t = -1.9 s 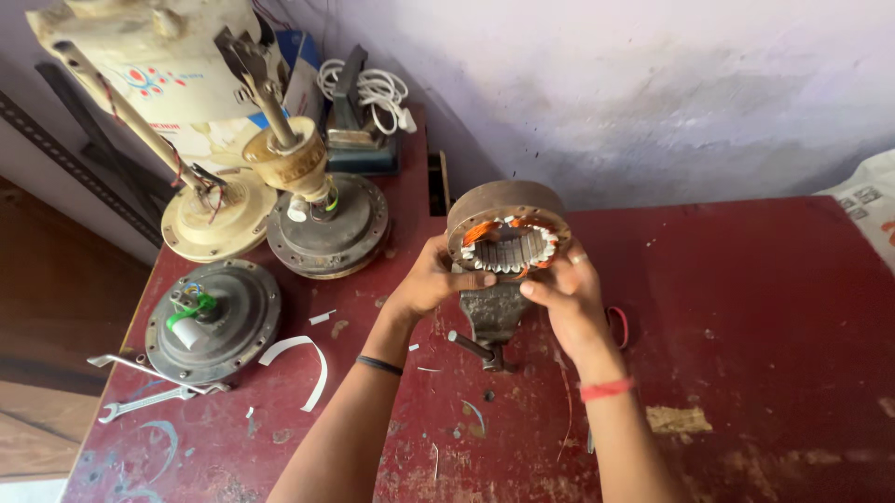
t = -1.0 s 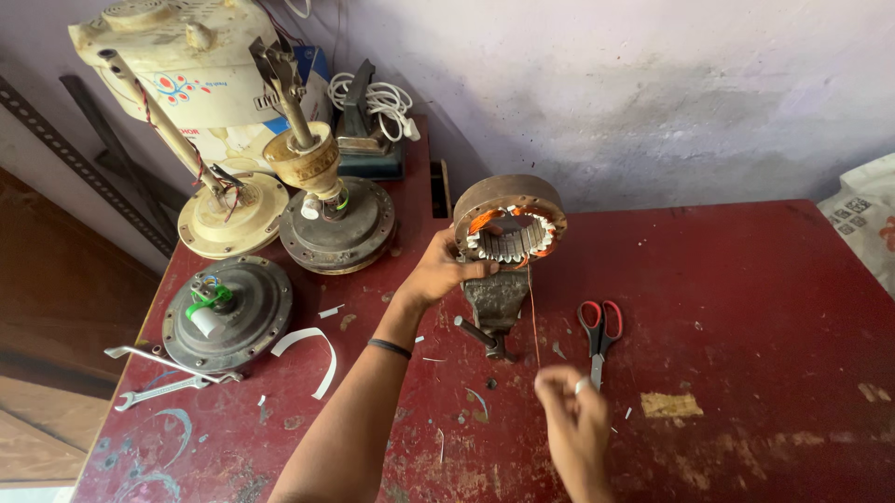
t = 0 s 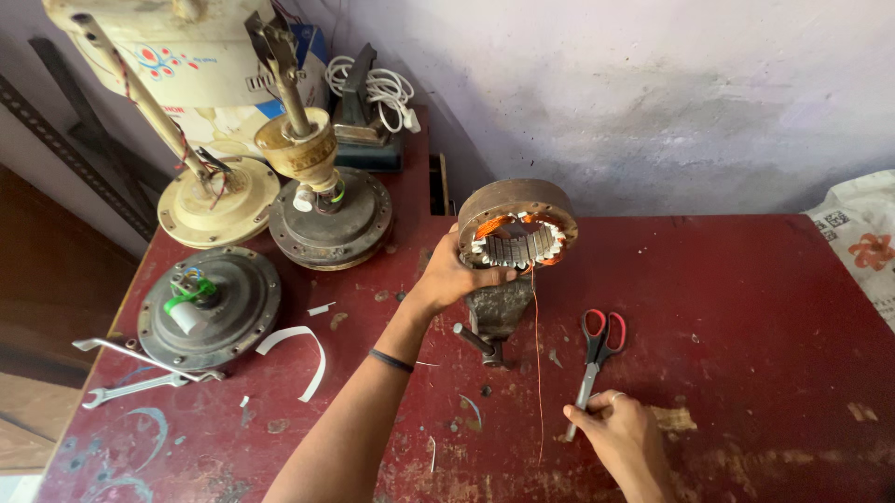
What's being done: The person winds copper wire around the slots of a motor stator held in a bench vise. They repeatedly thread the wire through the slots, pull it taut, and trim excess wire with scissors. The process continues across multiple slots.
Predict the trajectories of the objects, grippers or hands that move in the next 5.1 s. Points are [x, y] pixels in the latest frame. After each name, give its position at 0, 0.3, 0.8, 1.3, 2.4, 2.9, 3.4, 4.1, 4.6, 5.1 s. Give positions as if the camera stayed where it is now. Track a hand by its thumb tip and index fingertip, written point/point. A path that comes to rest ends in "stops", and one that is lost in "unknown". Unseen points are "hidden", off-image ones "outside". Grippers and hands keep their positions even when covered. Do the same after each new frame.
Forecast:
red and black scissors: [594, 362] [567, 349] [678, 160] [531, 125] [635, 246] [636, 401] stops
thin copper wire strand: [538, 363] [538, 363] [538, 363] [538, 363] [538, 363] [538, 363] [542, 292] [530, 359] [528, 399] [540, 326]
left hand: [512, 280]/[507, 237] [511, 278]/[502, 225] [514, 285]/[512, 232] [512, 280]/[508, 224] [514, 277]/[501, 223] [513, 283]/[515, 239] [511, 279]/[508, 236] [510, 278]/[499, 226] [526, 336]/[544, 309] [533, 325]/[535, 301]
right hand: [569, 412]/[591, 418] [588, 406]/[592, 409] [639, 224]/[636, 222] [537, 191]/[527, 199] [608, 288]/[601, 288] [592, 327]/[602, 321] [549, 297]/[550, 295] [534, 434]/[534, 438] [525, 444]/[526, 439] [564, 348]/[565, 339]

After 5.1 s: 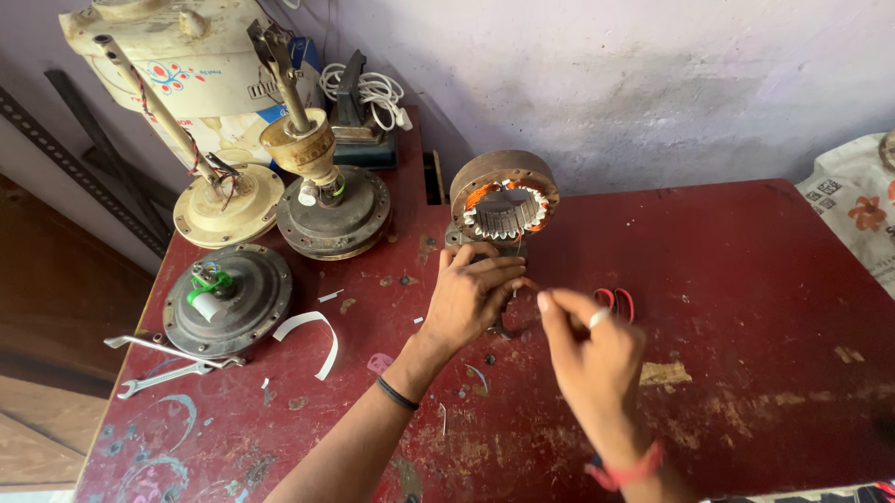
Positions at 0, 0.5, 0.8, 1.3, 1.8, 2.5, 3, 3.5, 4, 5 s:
thin copper wire strand: [529, 288] [523, 235] [526, 322] [522, 327] [523, 274] [500, 250] [526, 352] [537, 352] [534, 341] [525, 246]
left hand: [522, 286]/[523, 266] [494, 269]/[467, 248] [417, 180]/[457, 194] [455, 160]/[498, 198] [451, 164]/[494, 201] [441, 180]/[484, 198] [462, 241]/[483, 208] [505, 245]/[491, 207] [502, 252]/[492, 209] [504, 251]/[502, 202]
right hand: [549, 300]/[550, 294] [533, 230]/[545, 246] [518, 217]/[525, 235] [516, 221]/[521, 229] [521, 283]/[516, 285] [501, 249]/[501, 248] [494, 248]/[497, 245] [515, 253]/[514, 249] [527, 240]/[533, 237] [520, 237]/[523, 249]

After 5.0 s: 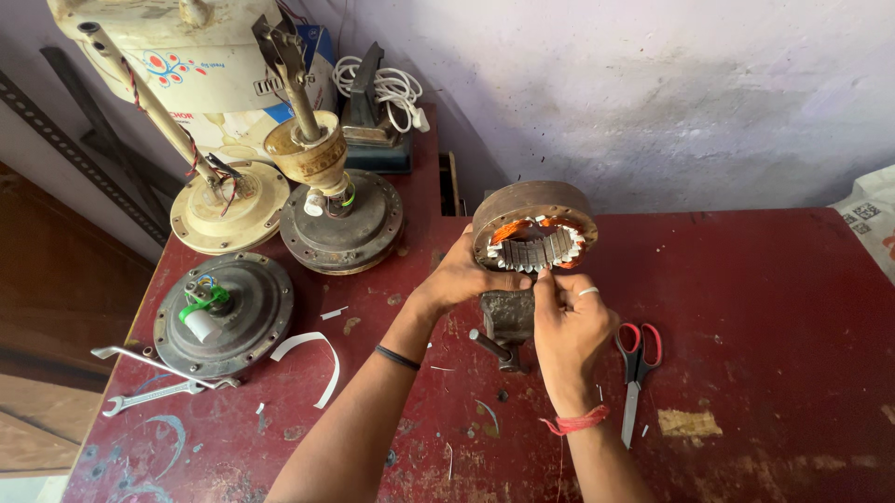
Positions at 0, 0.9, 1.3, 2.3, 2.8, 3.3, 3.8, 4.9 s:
thin copper wire strand: [550, 279] [553, 297] [553, 313] [553, 313] [553, 313] [552, 286] [549, 308] [546, 389]
left hand: [528, 286]/[526, 229] [523, 280]/[521, 227] [524, 282]/[524, 227] [527, 285]/[523, 229] [526, 286]/[523, 228] [524, 287]/[527, 244] [525, 287]/[525, 248] [518, 282]/[511, 220]
right hand: [546, 273]/[549, 285] [566, 278]/[578, 280] [610, 215]/[596, 211] [565, 198]/[547, 210] [603, 250]/[599, 263] [556, 292]/[557, 300] [548, 325]/[548, 337] [540, 281]/[558, 222]

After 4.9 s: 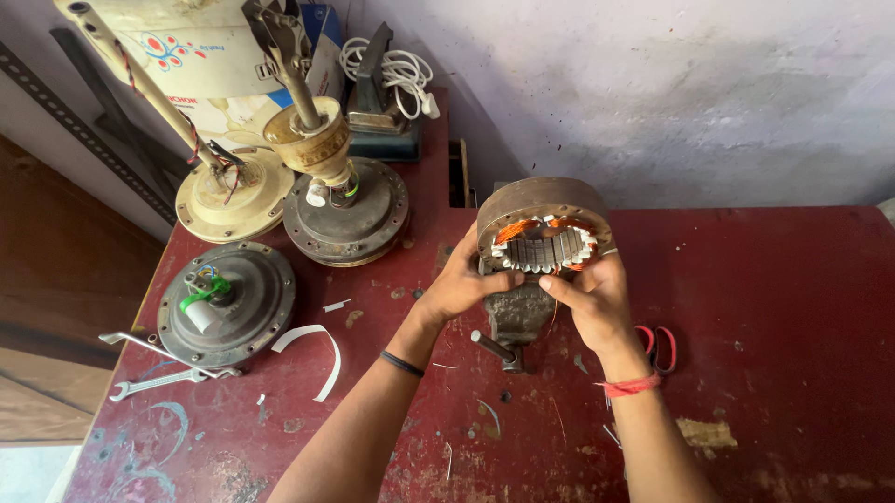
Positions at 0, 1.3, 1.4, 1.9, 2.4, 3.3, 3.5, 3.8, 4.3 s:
thin copper wire strand: [547, 377] [547, 377] [547, 377] [547, 377] [562, 397] [560, 377] [557, 381] [560, 390] [553, 378]
left hand: [521, 281]/[517, 214] [516, 271]/[517, 223] [515, 269]/[517, 229] [517, 273]/[518, 226] [516, 275]/[520, 236] [521, 281]/[526, 243] [520, 282]/[525, 244] [517, 278]/[519, 237] [522, 283]/[526, 239]
right hand: [543, 281]/[566, 219] [552, 274]/[573, 223] [551, 274]/[569, 224] [552, 274]/[574, 227] [546, 282]/[572, 264] [549, 490]/[552, 491] [582, 375]/[593, 356] [559, 292]/[561, 286] [555, 502]/outside

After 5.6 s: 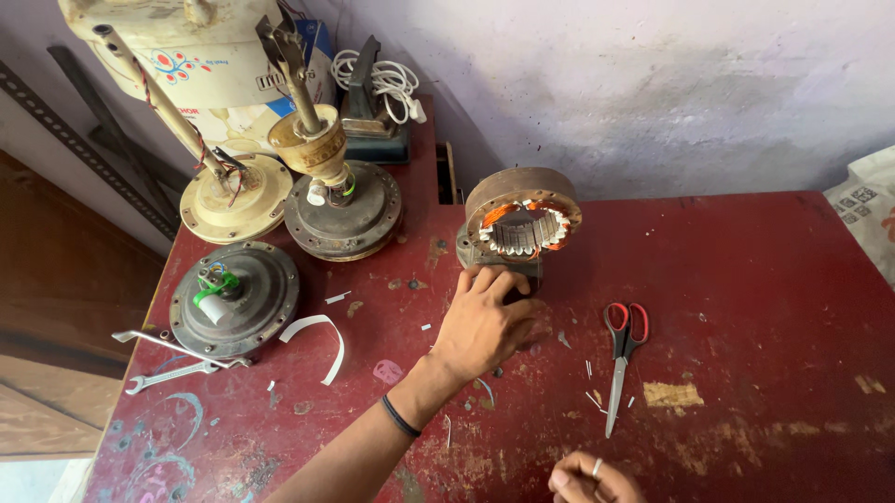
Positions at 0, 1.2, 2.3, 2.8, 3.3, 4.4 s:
thin copper wire strand: [550, 388] [538, 280] [591, 371] [573, 359] [547, 372] [532, 355]
left hand: [535, 327]/[538, 310] [528, 321]/[528, 313] [517, 292]/[513, 287] [521, 293]/[513, 294] [443, 235]/[454, 222] [470, 191]/[505, 211]
right hand: [559, 477]/[556, 482] [601, 327]/[597, 309] [527, 282]/[526, 263] [529, 258]/[531, 246] [518, 232]/[527, 224] [517, 277]/[522, 261]

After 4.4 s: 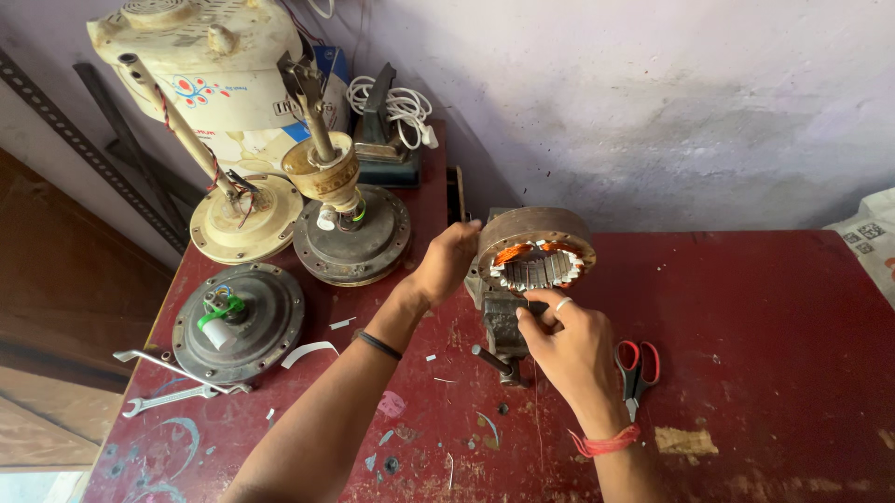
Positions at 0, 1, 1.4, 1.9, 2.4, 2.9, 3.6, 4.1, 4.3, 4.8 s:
thin copper wire strand: [536, 393] [540, 325] [562, 407] [545, 293] [548, 293] [536, 371] [543, 378] [547, 294] [546, 293] [527, 380]
left hand: [477, 222]/[511, 241] [521, 297]/[517, 257] [519, 299]/[514, 255] [524, 301]/[512, 249] [525, 298]/[508, 246] [500, 299]/[503, 251] [517, 290]/[510, 252] stops
right hand: [522, 312]/[528, 295] [541, 324]/[542, 318] [551, 304]/[547, 314] [549, 293]/[551, 294] [551, 295]/[551, 296] [532, 300]/[541, 292] [518, 309]/[517, 299] [548, 291]/[548, 318] [547, 291]/[549, 321] [616, 247]/[600, 249]

